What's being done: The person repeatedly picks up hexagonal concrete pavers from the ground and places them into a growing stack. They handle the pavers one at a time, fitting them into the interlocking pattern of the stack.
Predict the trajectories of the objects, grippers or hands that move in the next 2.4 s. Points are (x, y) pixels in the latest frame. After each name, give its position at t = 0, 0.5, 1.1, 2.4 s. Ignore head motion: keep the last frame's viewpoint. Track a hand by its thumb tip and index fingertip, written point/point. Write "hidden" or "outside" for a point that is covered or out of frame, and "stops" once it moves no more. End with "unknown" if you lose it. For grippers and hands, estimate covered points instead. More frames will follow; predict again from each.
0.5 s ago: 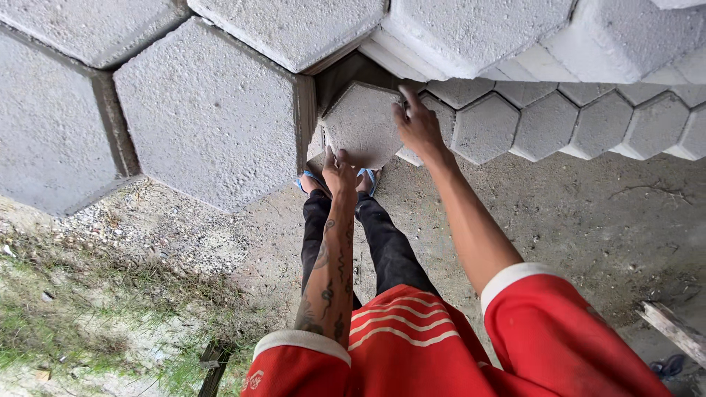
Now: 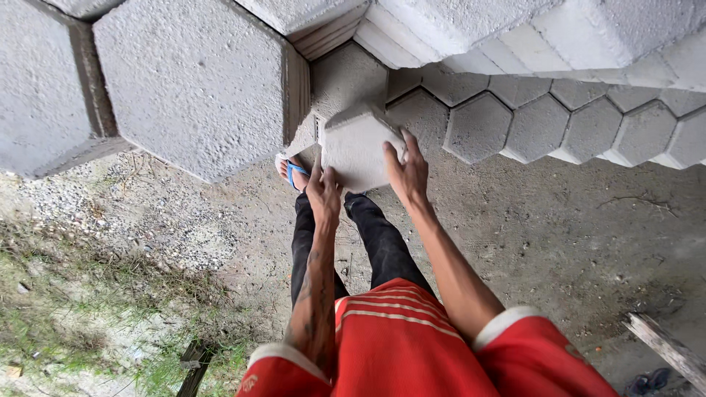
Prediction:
grey hexagonal concrete paver: (361, 150) (356, 286) hidden hidden
left hand: (326, 167)/(314, 153) (260, 324)/(252, 260) unknown
right hand: (383, 145)/(399, 128) (454, 339)/(460, 260) unknown

